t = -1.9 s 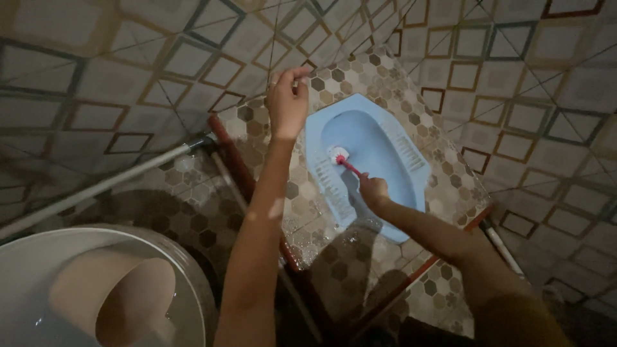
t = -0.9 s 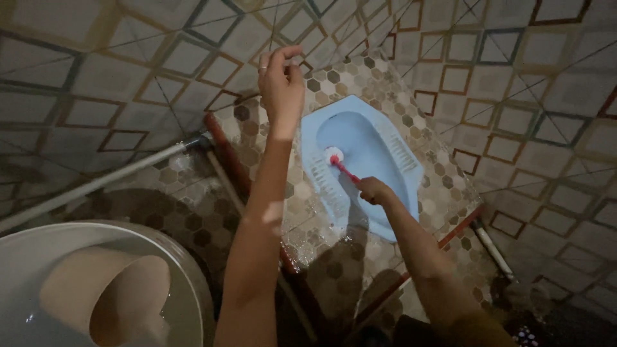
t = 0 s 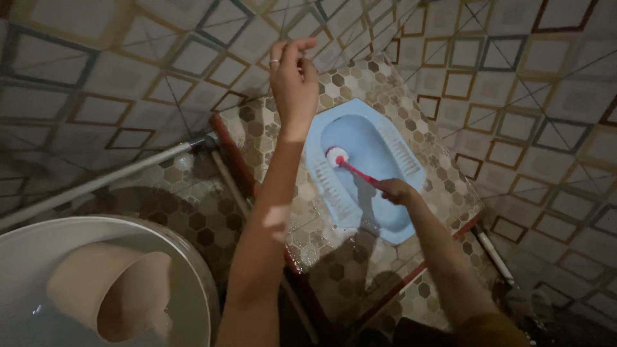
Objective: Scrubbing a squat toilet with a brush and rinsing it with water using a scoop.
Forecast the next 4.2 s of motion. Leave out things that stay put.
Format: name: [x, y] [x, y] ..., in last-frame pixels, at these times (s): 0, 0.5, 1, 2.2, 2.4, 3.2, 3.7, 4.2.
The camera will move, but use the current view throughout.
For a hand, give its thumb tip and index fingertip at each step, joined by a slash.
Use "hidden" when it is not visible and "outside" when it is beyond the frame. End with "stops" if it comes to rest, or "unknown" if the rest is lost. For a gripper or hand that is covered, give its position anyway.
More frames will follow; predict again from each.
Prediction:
red toilet brush with white bristles: [348, 167] [360, 149] hidden [345, 164] [344, 166] [371, 142] [354, 149] [350, 162]
left hand: [304, 57]/[312, 41] [305, 52]/[312, 38] [280, 61]/[286, 42] [285, 47]/[291, 29] [290, 44]/[297, 28] [295, 49]/[302, 30] [300, 53]/[307, 37] [291, 43]/[300, 23]
right hand: [377, 187]/[380, 188] [380, 149]/[384, 151] [341, 154]/[342, 156] [360, 173]/[362, 175] [362, 183]/[360, 179] [399, 166]/[399, 155] [377, 169]/[374, 164] [369, 169]/[368, 169]

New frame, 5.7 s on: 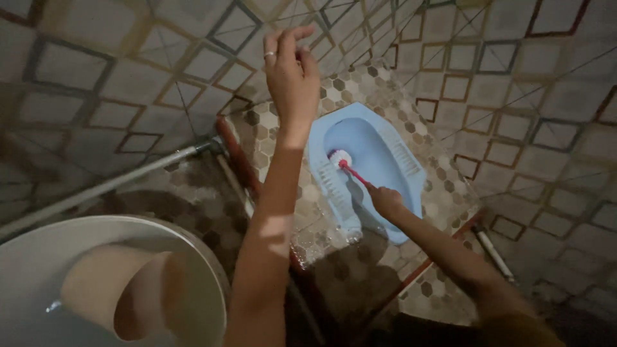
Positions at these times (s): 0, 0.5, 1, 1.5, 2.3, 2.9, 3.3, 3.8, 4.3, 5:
red toilet brush with white bristles: [351, 172] [349, 172] [365, 181] [366, 187] [357, 172] [349, 150] [361, 146] [413, 118] [350, 158] [357, 148]
right hand: [375, 193]/[368, 182] [368, 192]/[361, 182] [402, 204]/[384, 187] [407, 222]/[390, 200] [391, 196]/[378, 181] [372, 171]/[370, 164] [380, 172]/[380, 171] [431, 151]/[427, 146] [375, 170]/[369, 165] [376, 163]/[378, 164]

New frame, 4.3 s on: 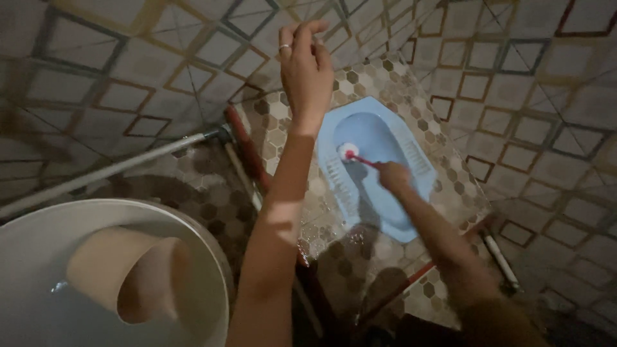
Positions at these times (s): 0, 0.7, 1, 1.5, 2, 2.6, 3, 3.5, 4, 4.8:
red toilet brush with white bristles: [359, 159] [366, 149] [400, 153] [394, 151] [356, 160] [358, 159] [368, 140] [363, 145] [352, 152] [360, 145]
left hand: [315, 44]/[322, 26] [317, 43]/[327, 26] [321, 42]/[329, 25] [319, 46]/[327, 30] [319, 51]/[327, 39] [325, 62]/[332, 45] [326, 64]/[333, 47] [322, 61]/[330, 44] [322, 62]/[330, 47] [316, 64]/[323, 44]
right hand: [383, 172]/[377, 167] [385, 165]/[387, 166] [434, 170]/[429, 162] [421, 167]/[425, 170] [373, 165]/[374, 166] [373, 162]/[378, 173] [402, 154]/[386, 145] [394, 163]/[385, 155] [377, 165]/[367, 159] [389, 155]/[377, 152]

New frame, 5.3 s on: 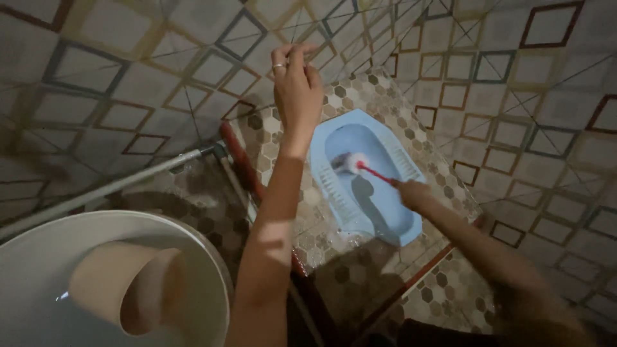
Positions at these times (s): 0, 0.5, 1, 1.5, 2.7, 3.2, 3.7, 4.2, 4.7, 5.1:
red toilet brush with white bristles: [369, 171] [347, 172] [384, 191] [376, 203] [347, 175] [363, 165] [348, 173] [378, 166] [342, 174] [372, 164]
left hand: [309, 65]/[312, 49] [316, 72]/[321, 59] [312, 73]/[318, 58] [308, 75]/[312, 59] [313, 80]/[317, 65] [313, 81]/[316, 67] [302, 85]/[306, 70] [300, 77]/[305, 63] [294, 84]/[297, 70] [302, 82]/[309, 67]
right hand: [406, 190]/[392, 179] [374, 191]/[366, 180] [418, 215]/[405, 199] [417, 236]/[400, 215] [370, 205]/[362, 192] [386, 180]/[378, 173] [363, 191]/[361, 191] [410, 173]/[399, 167] [361, 188]/[359, 187] [403, 172]/[401, 173]

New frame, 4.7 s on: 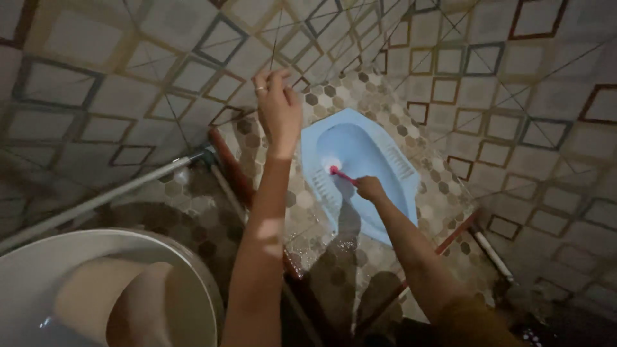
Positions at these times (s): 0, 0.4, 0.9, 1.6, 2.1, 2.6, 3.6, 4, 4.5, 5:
red toilet brush with white bristles: [340, 174] [370, 164] [340, 166] [354, 169] [347, 174] [363, 167] [383, 171] [347, 179] [368, 149] [359, 178]
left hand: [287, 85]/[290, 70] [295, 82]/[302, 66] [296, 86]/[300, 69] [289, 76]/[294, 60] [285, 82]/[291, 64] [296, 81]/[303, 66] [303, 85]/[308, 70] stops
right hand: [360, 188]/[358, 187] [401, 171]/[399, 172] [355, 170]/[358, 173] [384, 186]/[380, 180] [366, 183]/[366, 183] [380, 188]/[380, 191] [403, 183]/[405, 184] [375, 196]/[373, 189] [405, 171]/[394, 156] [402, 199]/[391, 186]

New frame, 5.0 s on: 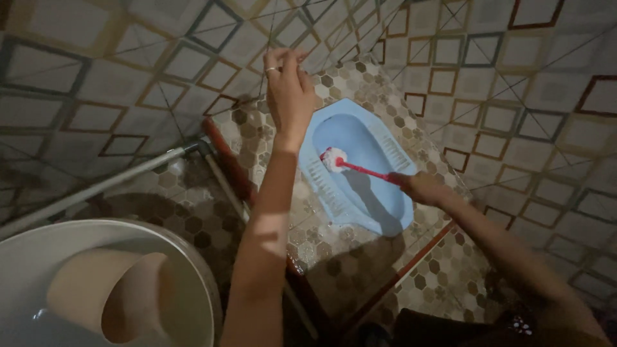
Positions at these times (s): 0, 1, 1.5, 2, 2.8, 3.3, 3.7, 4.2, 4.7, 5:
red toilet brush with white bristles: [354, 168] [335, 166] [331, 161] [338, 160] [363, 160] [362, 193] [348, 168] [392, 202] [349, 180] [346, 184]
left hand: [300, 70]/[303, 54] [299, 73]/[304, 56] [297, 74]/[301, 58] [294, 74]/[297, 57] [296, 73]/[299, 57] [296, 78]/[300, 63] [297, 77]/[301, 62] [307, 82]/[311, 69] [332, 106]/[334, 98] [330, 182]/[324, 173]
right hand: [398, 188]/[386, 175] [353, 186]/[352, 181] [346, 180]/[345, 177] [359, 166]/[363, 170] [382, 176]/[385, 177] [409, 229]/[388, 208] [383, 192]/[370, 176] [432, 237]/[417, 214] [375, 211]/[366, 192] [373, 204]/[366, 196]

